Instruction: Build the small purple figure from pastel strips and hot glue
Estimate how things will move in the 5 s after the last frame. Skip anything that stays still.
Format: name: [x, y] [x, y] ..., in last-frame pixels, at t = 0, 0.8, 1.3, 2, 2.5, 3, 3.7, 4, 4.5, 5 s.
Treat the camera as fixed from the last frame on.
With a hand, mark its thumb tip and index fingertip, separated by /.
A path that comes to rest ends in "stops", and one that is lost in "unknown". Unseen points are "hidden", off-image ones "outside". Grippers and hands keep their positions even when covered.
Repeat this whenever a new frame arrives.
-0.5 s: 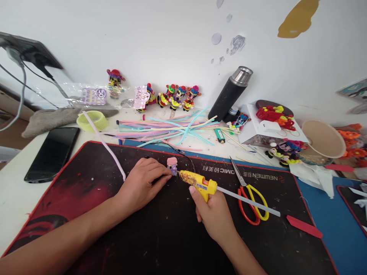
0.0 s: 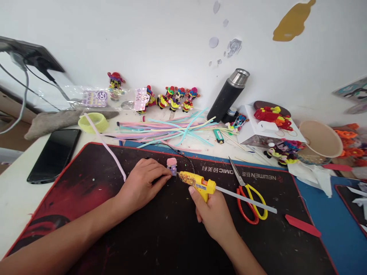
yellow hot glue gun: [198, 183] [216, 179] [206, 169] [208, 173] stops
left hand: [170, 175]/[172, 176] [170, 175]/[172, 177] [170, 176]/[172, 177] [176, 188]/[174, 194] [175, 192]/[173, 199] [174, 194]/[172, 202] [176, 198]/[174, 205] stops
right hand: [190, 186]/[199, 211] [208, 181]/[207, 185] [210, 178]/[211, 172] [181, 190]/[177, 189] [180, 194]/[177, 198] [180, 197]/[177, 201] stops

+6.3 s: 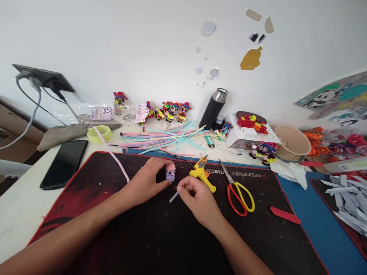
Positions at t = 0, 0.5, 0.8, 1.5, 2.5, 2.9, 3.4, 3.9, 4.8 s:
left hand: [169, 179]/[174, 166] [168, 183]/[173, 169] [168, 185]/[173, 171] stops

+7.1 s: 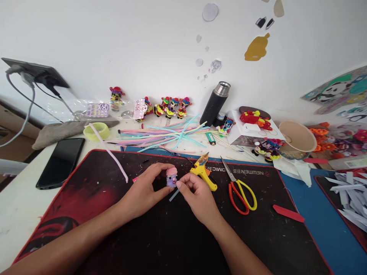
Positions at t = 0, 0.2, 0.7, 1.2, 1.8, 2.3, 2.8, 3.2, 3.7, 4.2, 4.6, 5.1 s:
small purple figure with pink hat: [171, 177] [172, 177] [172, 177] [172, 178] [172, 178] [172, 178] [173, 178] [173, 178] [168, 170] stops
left hand: [172, 184]/[174, 169] [173, 184]/[174, 169] [173, 184]/[175, 169] [173, 186]/[175, 170] [173, 185]/[175, 171] [172, 184]/[175, 169] [173, 184]/[176, 170] [173, 185]/[176, 170] [167, 177]/[170, 161] [166, 175]/[167, 159] [166, 176]/[169, 160] [166, 176]/[169, 163]

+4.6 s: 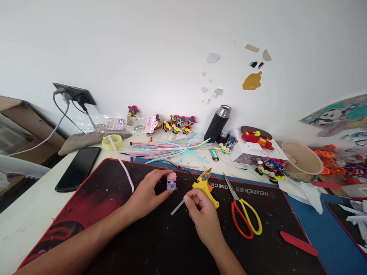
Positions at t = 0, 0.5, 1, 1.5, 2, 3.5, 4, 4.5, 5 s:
right hand: [185, 194]/[185, 202] [185, 195]/[186, 201] [185, 195]/[186, 201] [184, 196]/[184, 202] [184, 198]/[184, 204] [182, 199]/[182, 205] stops

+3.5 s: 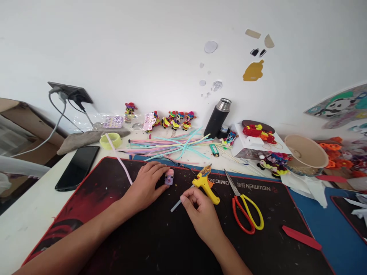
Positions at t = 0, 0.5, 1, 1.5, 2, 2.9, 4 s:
left hand: [167, 182]/[172, 169] [167, 182]/[172, 169] [167, 183]/[171, 168] [168, 183]/[172, 168] [168, 183]/[171, 168] [170, 185]/[172, 168] [147, 173]/[147, 174]

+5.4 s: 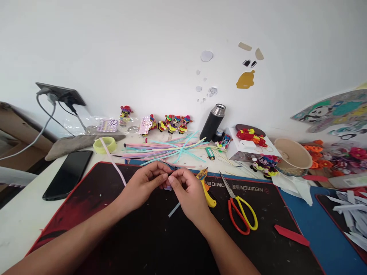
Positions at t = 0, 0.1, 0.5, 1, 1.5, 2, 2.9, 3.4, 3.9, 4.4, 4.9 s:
thin black thread: [169, 175] [171, 175] [176, 178] [177, 179] [177, 175] [178, 176] [178, 175] [177, 175] [178, 178] [177, 183] [177, 175]
left hand: [173, 174]/[171, 174] [174, 173]/[173, 173] [179, 174]/[176, 175] [179, 178]/[177, 177] [174, 170]/[171, 170] [177, 175]/[175, 169] [176, 173]/[173, 174] [176, 174]/[168, 175] [177, 176]/[172, 181] [179, 185]/[176, 187] [173, 173]/[171, 181]
right hand: [171, 178]/[170, 181] [173, 176]/[172, 180] [178, 179]/[177, 180] [177, 180]/[176, 187] [184, 175]/[183, 185] [181, 176]/[181, 181] [184, 175]/[185, 181] [183, 175]/[184, 181] [183, 176]/[184, 181] [179, 179]/[179, 184] [184, 176]/[184, 181]

